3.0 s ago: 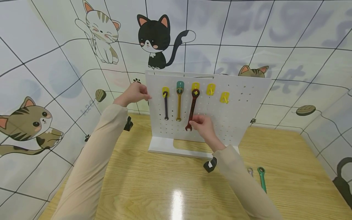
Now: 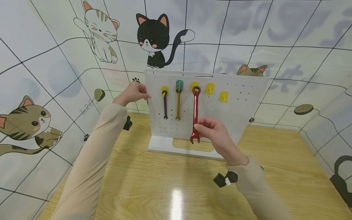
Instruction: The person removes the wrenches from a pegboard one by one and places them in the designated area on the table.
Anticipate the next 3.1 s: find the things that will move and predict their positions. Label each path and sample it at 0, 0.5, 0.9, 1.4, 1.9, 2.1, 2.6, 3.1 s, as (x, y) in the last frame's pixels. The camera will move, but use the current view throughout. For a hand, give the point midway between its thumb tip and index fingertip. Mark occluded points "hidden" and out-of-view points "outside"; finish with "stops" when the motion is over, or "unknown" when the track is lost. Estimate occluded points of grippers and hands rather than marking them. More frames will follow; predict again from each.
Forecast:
red combination wrench: (196, 114) (200, 119) (203, 127) (207, 134) (211, 141) (214, 145) (226, 151) (238, 161)
right hand: (197, 126) (201, 133) (204, 140) (208, 147) (212, 154) (215, 156) (226, 162) (238, 171)

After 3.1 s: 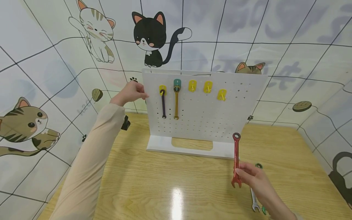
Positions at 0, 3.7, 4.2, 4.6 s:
red combination wrench: (237, 159) hidden (275, 187) (275, 188)

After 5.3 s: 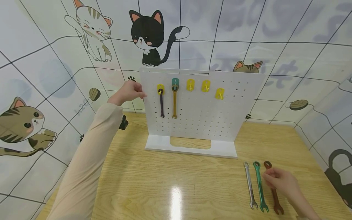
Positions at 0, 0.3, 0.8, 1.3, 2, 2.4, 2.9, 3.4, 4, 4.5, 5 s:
right hand: (266, 175) (257, 169) (242, 160) (229, 155) (212, 146) (204, 142) (194, 134) (185, 123) (179, 112) (174, 110) (175, 115)

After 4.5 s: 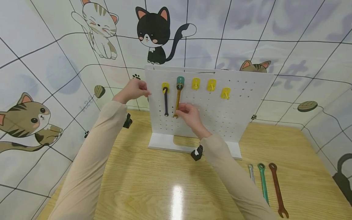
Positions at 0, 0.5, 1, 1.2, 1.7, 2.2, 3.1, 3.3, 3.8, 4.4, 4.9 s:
gold combination wrench: (178, 101) (178, 105) (178, 108) (177, 108) (178, 107) (179, 105) (185, 124) (188, 129) (198, 140) (215, 152) (230, 161)
right hand: (178, 109) (179, 114) (179, 119) (178, 120) (178, 116) (179, 114) (187, 134) (189, 139) (199, 150) (216, 161) (232, 169)

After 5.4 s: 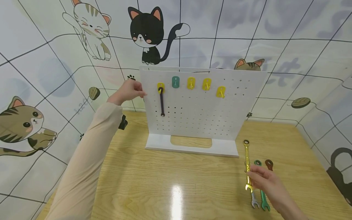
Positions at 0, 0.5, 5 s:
gold combination wrench: (248, 165) (265, 172) (286, 186)
right hand: (249, 173) (264, 179) unknown

